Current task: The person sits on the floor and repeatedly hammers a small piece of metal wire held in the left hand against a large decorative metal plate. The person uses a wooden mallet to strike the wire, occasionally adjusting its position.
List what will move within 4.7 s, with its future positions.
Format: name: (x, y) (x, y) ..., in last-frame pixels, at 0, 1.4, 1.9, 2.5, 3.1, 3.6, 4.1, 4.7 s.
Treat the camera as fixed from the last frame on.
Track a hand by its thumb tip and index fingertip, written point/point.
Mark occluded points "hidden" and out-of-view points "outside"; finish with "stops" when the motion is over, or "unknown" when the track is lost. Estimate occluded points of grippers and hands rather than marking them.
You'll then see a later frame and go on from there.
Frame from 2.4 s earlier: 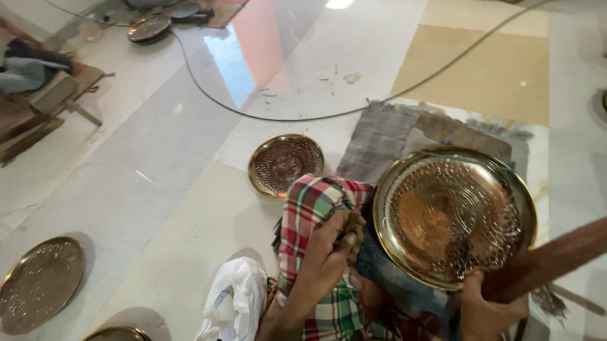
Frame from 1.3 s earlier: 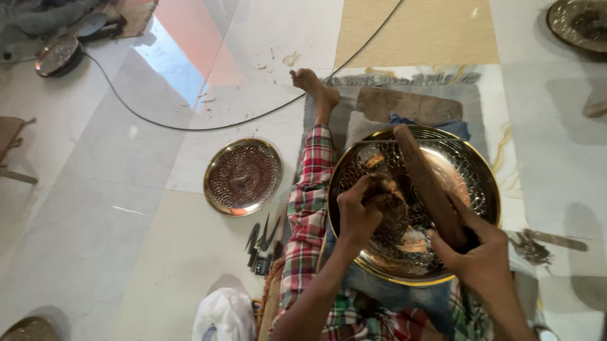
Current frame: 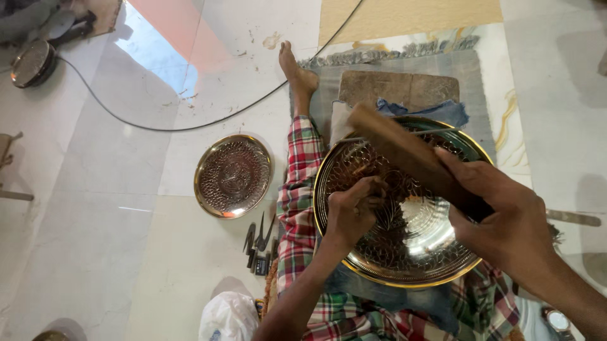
wooden mallet stick: (424, 166) (357, 331) outside outside outside outside outside outside
small metal punch: (379, 185) (277, 303) (278, 320) (231, 332) (211, 333) outside (217, 337) (189, 329)
left hand: (360, 195)/(377, 178) (278, 297)/(286, 285) (260, 322)/(279, 322) (225, 337)/(231, 326) (200, 339)/(208, 334) outside (204, 340)/(219, 338) (186, 322)/(193, 316)
right hand: (452, 205)/(436, 140) outside/(318, 308) outside outside outside outside outside outside

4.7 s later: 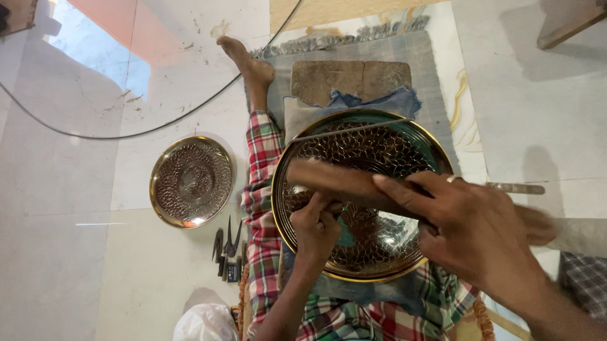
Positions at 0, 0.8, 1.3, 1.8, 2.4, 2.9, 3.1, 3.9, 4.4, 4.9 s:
wooden mallet stick: (413, 197) (423, 283) (405, 245) (368, 238) (405, 309) (381, 281) (355, 247) (387, 313) (381, 266) (338, 250)
small metal punch: (330, 204) (352, 230) (312, 226) (303, 238) (338, 247) (314, 236) (312, 232) (338, 258) (301, 244) (303, 253)
left hand: (324, 200)/(333, 191) (323, 231)/(354, 222) (307, 231)/(315, 223) (300, 238)/(308, 231) (312, 249)/(344, 242) (304, 242)/(313, 227) (299, 240)/(312, 223) (312, 255)/(345, 257) (295, 251)/(304, 240) (294, 259)/(302, 248)
right hand: (435, 229)/(383, 185) (423, 305)/(444, 272) (414, 269)/(377, 219) (384, 264)/(332, 221) (400, 330)/(424, 301) (396, 325)/(400, 276) (381, 286)/(371, 236) outside/(403, 316) (390, 292)/(364, 241) (368, 289)/(350, 233)

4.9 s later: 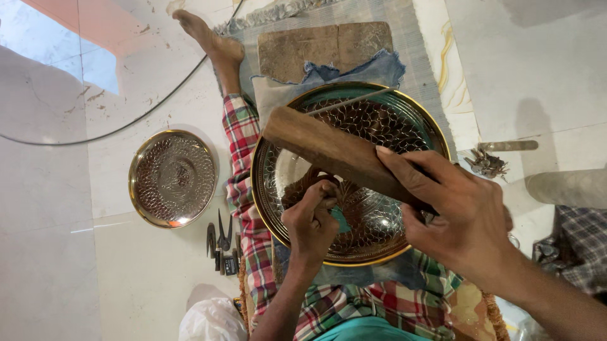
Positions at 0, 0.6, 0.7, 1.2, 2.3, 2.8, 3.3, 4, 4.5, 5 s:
wooden mallet stick: (375, 169) (439, 261) (424, 272) (431, 229) (430, 257) (394, 282) (399, 281) (383, 243) (340, 213) (357, 211)
large engraved brass plate: (351, 174) (351, 174) (351, 174) (335, 197) (308, 208) stops
small metal punch: (329, 189) (369, 211) (365, 207) hidden (324, 180) (338, 217) (338, 219) (322, 206) (293, 201) (292, 204)
left hand: (320, 197)/(328, 184) (336, 215)/(365, 206) (337, 202)/(367, 196) (245, 240)/(239, 233) (301, 191)/(325, 182) (300, 213)/(344, 218) (308, 211)/(343, 217) (294, 218)/(329, 207) (280, 211)/(290, 195) (283, 212)/(299, 191)
right hand: (410, 204)/(388, 145) (429, 285)/(459, 252) (420, 298)/(441, 263) (408, 254)/(425, 235) (410, 282)/(426, 271) (381, 311)/(411, 279) (384, 314)/(411, 276) (390, 287)/(399, 238) (370, 257)/(354, 201) (386, 249)/(366, 198)

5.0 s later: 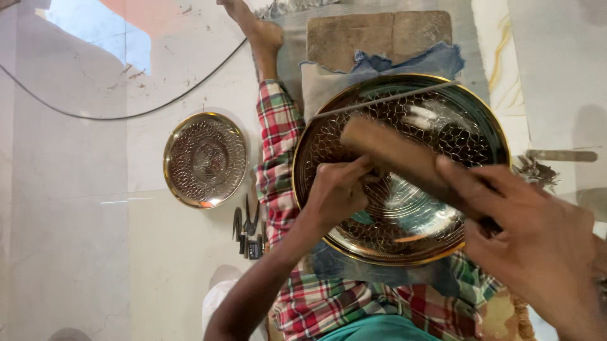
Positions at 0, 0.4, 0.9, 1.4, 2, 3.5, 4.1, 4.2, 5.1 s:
wooden mallet stick: (441, 182) (445, 246) (461, 279) (459, 285) (465, 226) (434, 284) (429, 292) (459, 311) (479, 237)
small metal punch: (369, 171) (397, 190) (406, 203) (409, 211) (397, 188) (397, 222) (397, 224) (396, 227) (387, 199)
left hand: (356, 180)/(379, 158) (359, 189)/(408, 185) (374, 194)/(413, 201) (382, 199)/(414, 210) (367, 201)/(396, 184) (377, 209)/(397, 216) (371, 213)/(402, 225) (372, 213)/(404, 228) (356, 203)/(392, 192)
right hand: (472, 223)/(454, 168) (441, 283)/(469, 244) (439, 300)/(477, 269) (438, 312)/(477, 281) (463, 268)/(485, 217) (414, 310)/(454, 282) (407, 322)/(442, 292) (431, 317)/(474, 301) (460, 266)/(500, 226)

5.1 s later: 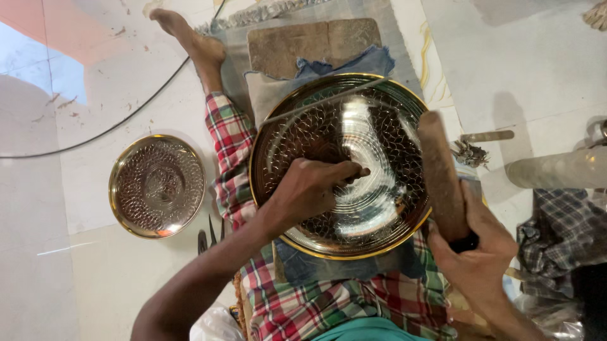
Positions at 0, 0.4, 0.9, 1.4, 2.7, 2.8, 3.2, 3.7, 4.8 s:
wooden mallet stick: (446, 189) (395, 164) (428, 188) (442, 270) (420, 251) (431, 243) (428, 198) (443, 194) (428, 259)
small metal punch: (359, 173) (337, 168) (365, 172) (375, 198) (376, 189) (380, 186) (362, 165) (344, 176) (383, 190)
left hand: (331, 183)/(363, 166) (322, 178)/(338, 163) (333, 181)/(365, 168) (352, 188)/(372, 191) (353, 180)/(379, 184) (348, 179)/(388, 180) (333, 180)/(359, 162) (333, 185)/(352, 161) (358, 185)/(381, 185)
right hand: (434, 221)/(461, 174) (417, 205)/(410, 147) (433, 228)/(444, 180) (413, 277)/(436, 259) (412, 279)/(435, 245) (420, 266)/(442, 235) (443, 245)/(447, 190) (452, 223)/(431, 174) (415, 281)/(439, 245)

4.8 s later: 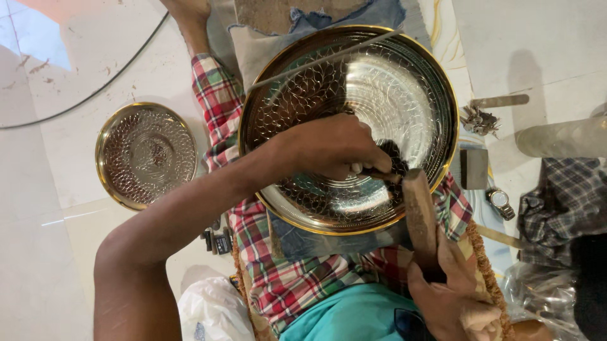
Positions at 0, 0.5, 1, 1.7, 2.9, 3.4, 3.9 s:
wooden mallet stick: (427, 242) (426, 246) (440, 234) (435, 172) (417, 145) (435, 141) (405, 118)
small metal punch: (383, 175) (386, 178) (386, 172) (351, 155) (335, 155) (330, 180) (331, 164)
left hand: (357, 170)/(381, 171) (357, 173)/(376, 173) (352, 165)/(390, 165) (336, 163)/(361, 144) (329, 161)/(331, 148) (334, 172)/(328, 146) (334, 166)/(332, 143)
right hand: (412, 263)/(439, 229) (412, 270)/(437, 233) (420, 254)/(445, 225) (454, 213)/(441, 161) (426, 193)/(438, 135) (447, 170)/(370, 129) (423, 139)/(342, 96)

